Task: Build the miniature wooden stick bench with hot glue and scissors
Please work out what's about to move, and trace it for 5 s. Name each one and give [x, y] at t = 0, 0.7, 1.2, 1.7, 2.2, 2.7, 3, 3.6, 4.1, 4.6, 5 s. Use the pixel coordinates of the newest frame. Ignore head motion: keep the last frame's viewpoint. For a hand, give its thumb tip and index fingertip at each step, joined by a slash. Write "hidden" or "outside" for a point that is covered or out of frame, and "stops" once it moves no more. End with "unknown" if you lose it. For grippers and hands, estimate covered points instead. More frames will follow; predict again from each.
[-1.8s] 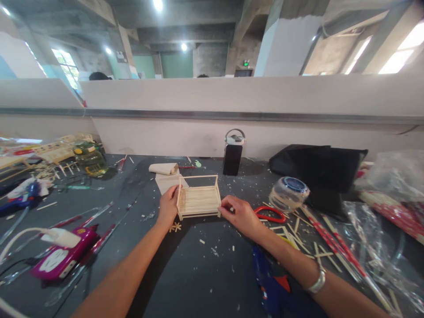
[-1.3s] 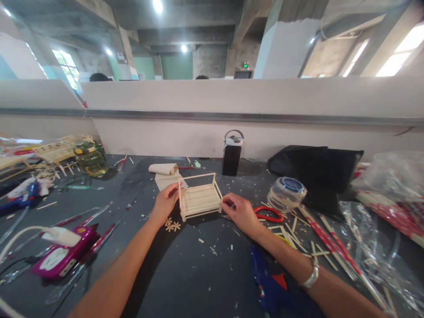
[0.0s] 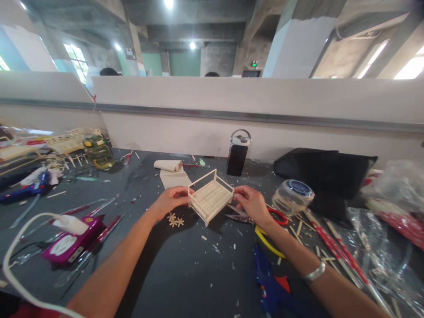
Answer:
miniature wooden stick bench: [211, 198] [211, 199] [209, 196] [210, 195] [210, 195] [212, 195] [213, 195] [209, 190] [211, 190] stops
left hand: [192, 199]/[195, 195] [192, 198]/[189, 202] [191, 195]/[192, 198] [192, 198]/[193, 196] [191, 199]/[192, 199] [194, 207]/[198, 202] [194, 208]/[197, 204] [193, 198]/[194, 197] [198, 205]/[199, 200] [199, 202]/[200, 200] [202, 203]/[203, 201]
right hand: [235, 195]/[232, 193] [233, 197]/[231, 195] [233, 196]/[229, 191] [233, 197]/[229, 191] [232, 198]/[228, 191] [233, 199]/[227, 187] [232, 198]/[228, 192] [230, 199]/[226, 194] [232, 210]/[220, 199] [226, 208]/[220, 198] [227, 204]/[221, 197]

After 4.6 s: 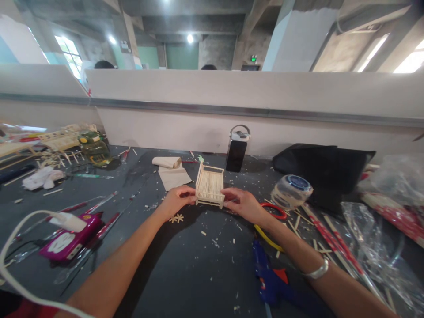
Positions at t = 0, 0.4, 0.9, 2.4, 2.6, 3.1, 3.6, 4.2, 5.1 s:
miniature wooden stick bench: [210, 185] [210, 184] [210, 184] [211, 184] [211, 184] [211, 184] [211, 184] [206, 179] [204, 177]
left hand: [198, 198]/[199, 196] [201, 199]/[202, 197] [201, 200]/[202, 197] [201, 197]/[202, 198] [201, 197]/[202, 198] [197, 193]/[197, 193] [183, 181]/[179, 196] [193, 186]/[190, 178] [190, 172]/[193, 171]
right hand: [225, 203]/[219, 194] [226, 200]/[220, 193] [226, 200]/[220, 192] [227, 194]/[224, 194] [227, 194]/[225, 195] [229, 196]/[225, 196] [237, 182]/[244, 195] [216, 197]/[212, 202] [227, 191]/[217, 186]

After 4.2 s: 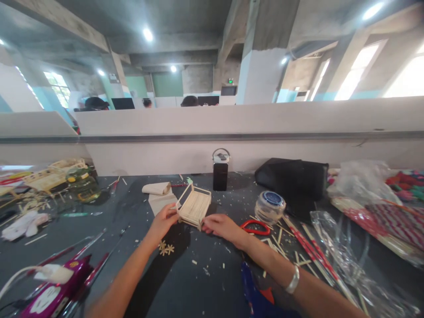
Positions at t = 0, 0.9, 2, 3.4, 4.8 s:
left hand: [182, 214]/[180, 205] [178, 202]/[182, 198] [179, 195]/[184, 197] [183, 193]/[182, 193] [176, 202]/[177, 201]
right hand: [204, 224]/[201, 229] [215, 215]/[205, 211] [214, 203]/[209, 202] [210, 203]/[205, 201] [176, 202]/[177, 202]

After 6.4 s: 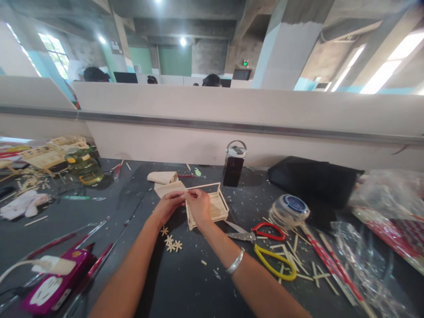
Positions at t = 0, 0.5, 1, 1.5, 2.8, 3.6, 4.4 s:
left hand: [186, 197]/[187, 194] [186, 197]/[186, 194] [187, 197]/[187, 195] [189, 195]/[190, 192] [185, 191]/[193, 190] [196, 212]/[193, 198] unknown
right hand: [186, 195]/[185, 195] [187, 195]/[185, 195] [195, 192]/[192, 196] [219, 197]/[223, 207] [232, 218]/[223, 208] [255, 233]/[244, 224] [271, 253]/[260, 236]

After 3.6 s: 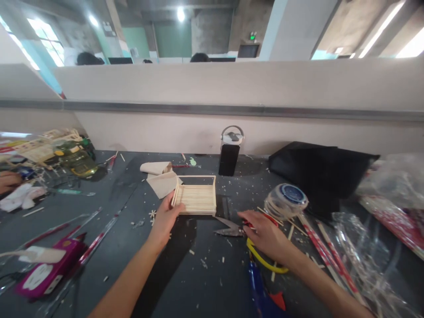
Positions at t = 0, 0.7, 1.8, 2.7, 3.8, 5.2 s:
miniature wooden stick bench: [195, 197] hidden [210, 224] stops
red and yellow scissors: [251, 234] [252, 233] [275, 238] stops
small wooden stick snowflake: hidden hidden [170, 242] [166, 239] [183, 220] [162, 218]
right hand: [246, 224]/[236, 215] [261, 244]/[252, 227] [295, 271]/[284, 257] [296, 311]/[285, 293] [293, 300]/[285, 286] outside/[286, 303]

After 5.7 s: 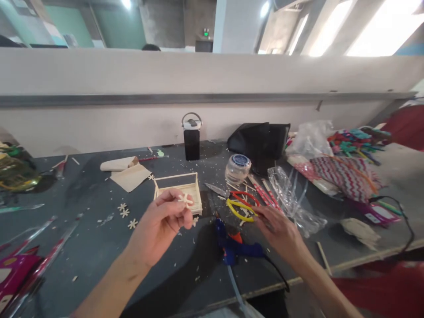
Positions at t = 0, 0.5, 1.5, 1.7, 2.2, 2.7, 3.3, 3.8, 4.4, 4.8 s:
miniature wooden stick bench: [178, 193] [178, 193] [178, 193] [178, 193] [177, 202] [176, 201] [171, 206] [171, 206] [168, 205] [168, 204]
small wooden stick snowflake: [186, 201] [191, 190] [131, 207] [131, 211] [146, 201] [156, 172] [174, 247] [177, 222] [167, 220] [167, 220]
left hand: [186, 205]/[183, 200] [192, 192]/[188, 189] [135, 207]/[131, 212] [133, 210]/[127, 216] [148, 203]/[146, 206] [153, 170]/[151, 173] [173, 255]/[174, 248] [164, 235]/[158, 216] [168, 229]/[163, 202] [167, 225]/[164, 205]
right hand: [256, 215]/[249, 209] [239, 202]/[232, 191] [177, 230]/[170, 227] [202, 199]/[204, 189] [198, 192]/[188, 186] [195, 211]/[190, 211] [181, 253]/[174, 247] [182, 225]/[179, 227] [175, 222]/[171, 222] [175, 222]/[173, 222]

